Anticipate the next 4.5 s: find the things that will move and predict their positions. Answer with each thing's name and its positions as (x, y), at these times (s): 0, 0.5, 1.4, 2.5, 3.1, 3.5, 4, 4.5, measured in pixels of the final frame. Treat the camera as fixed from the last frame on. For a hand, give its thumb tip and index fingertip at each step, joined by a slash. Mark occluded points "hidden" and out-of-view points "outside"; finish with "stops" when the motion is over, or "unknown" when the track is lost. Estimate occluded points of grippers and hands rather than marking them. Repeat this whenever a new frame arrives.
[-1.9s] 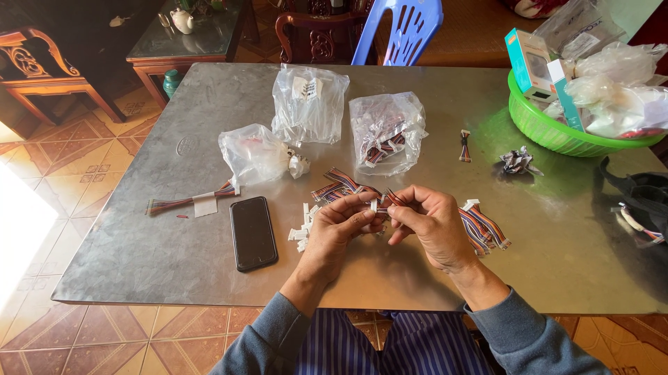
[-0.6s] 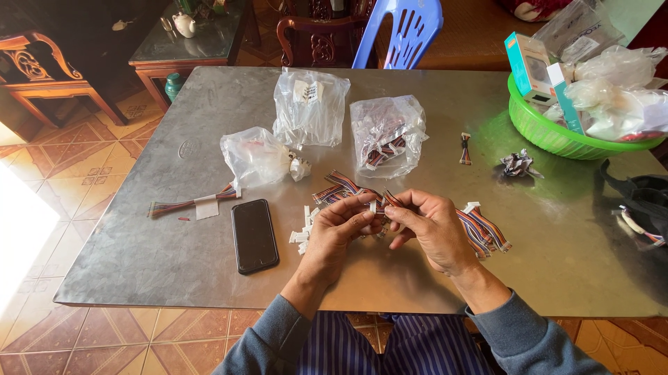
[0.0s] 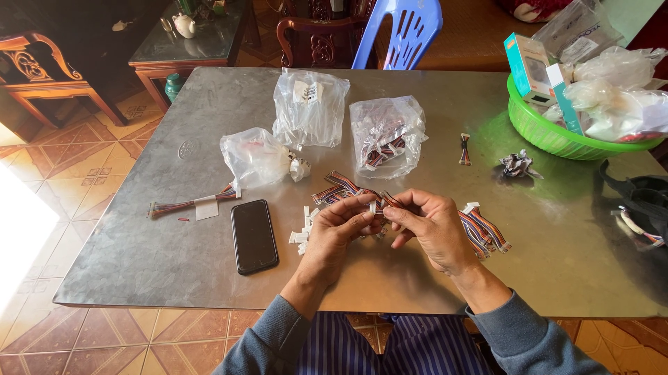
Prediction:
right hand: (386, 210)/(385, 211) (384, 211)/(384, 212) (384, 205)/(380, 210) (379, 216)/(381, 219) (385, 213)/(384, 212) (388, 212)/(389, 212) (394, 217)/(396, 218) (395, 218)/(397, 219)

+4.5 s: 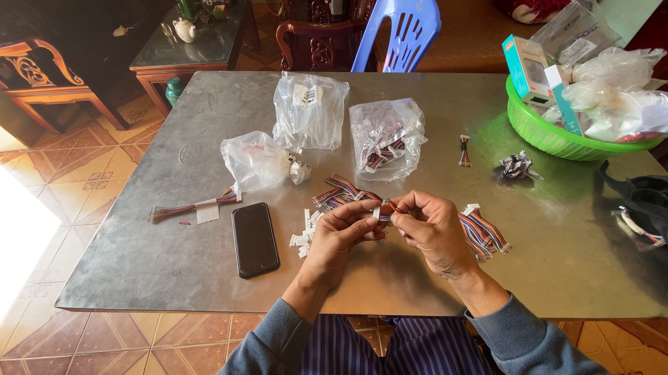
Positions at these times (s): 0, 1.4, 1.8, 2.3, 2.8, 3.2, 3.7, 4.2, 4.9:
right hand: (395, 221)/(397, 222) (391, 218)/(394, 219) (390, 218)/(392, 220) (389, 217)/(389, 217) (388, 217)/(391, 216) (385, 217)/(389, 217) (406, 188)/(384, 208) (376, 217)/(373, 217) (380, 220)/(382, 223)

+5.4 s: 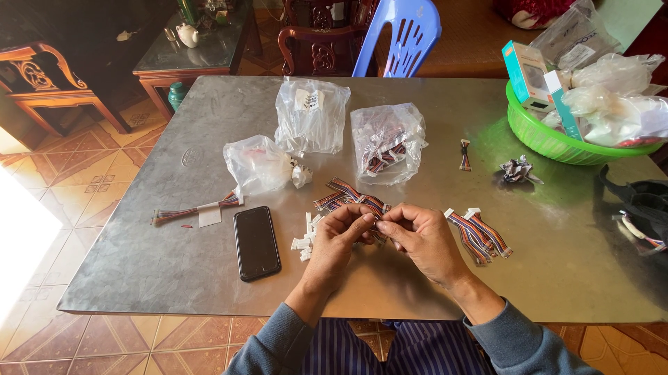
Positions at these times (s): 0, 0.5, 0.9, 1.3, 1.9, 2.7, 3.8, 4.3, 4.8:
right hand: (380, 225)/(377, 227) (381, 222)/(377, 227) (383, 220)/(381, 222) (380, 223)/(381, 221) (385, 220)/(384, 218) (394, 223)/(396, 225) (389, 222)/(391, 224) stops

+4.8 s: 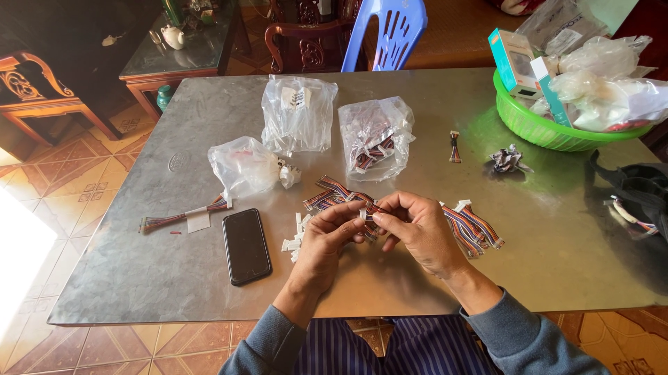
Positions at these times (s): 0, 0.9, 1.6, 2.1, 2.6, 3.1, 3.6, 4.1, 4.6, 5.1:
right hand: (375, 219)/(376, 221) (374, 219)/(376, 219) (375, 221)/(377, 221) (382, 205)/(369, 214) (374, 218)/(369, 218) (372, 220)/(372, 223) (375, 220)/(373, 220) (379, 216)/(380, 219) stops

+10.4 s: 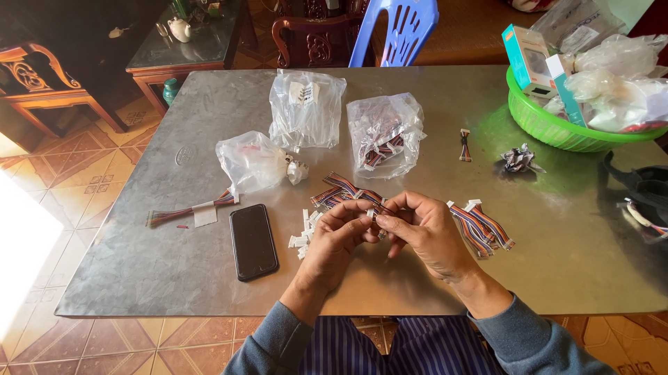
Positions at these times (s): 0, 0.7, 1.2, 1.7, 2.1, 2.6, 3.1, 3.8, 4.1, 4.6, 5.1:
right hand: (378, 218)/(381, 219) (381, 218)/(383, 218) (384, 212)/(381, 221) (382, 209)/(375, 220) (384, 206)/(376, 218) (374, 226)/(377, 224) (379, 218)/(378, 220) (378, 220)/(377, 220) (379, 218)/(380, 219) (388, 213)/(390, 215) (393, 219)/(396, 221)

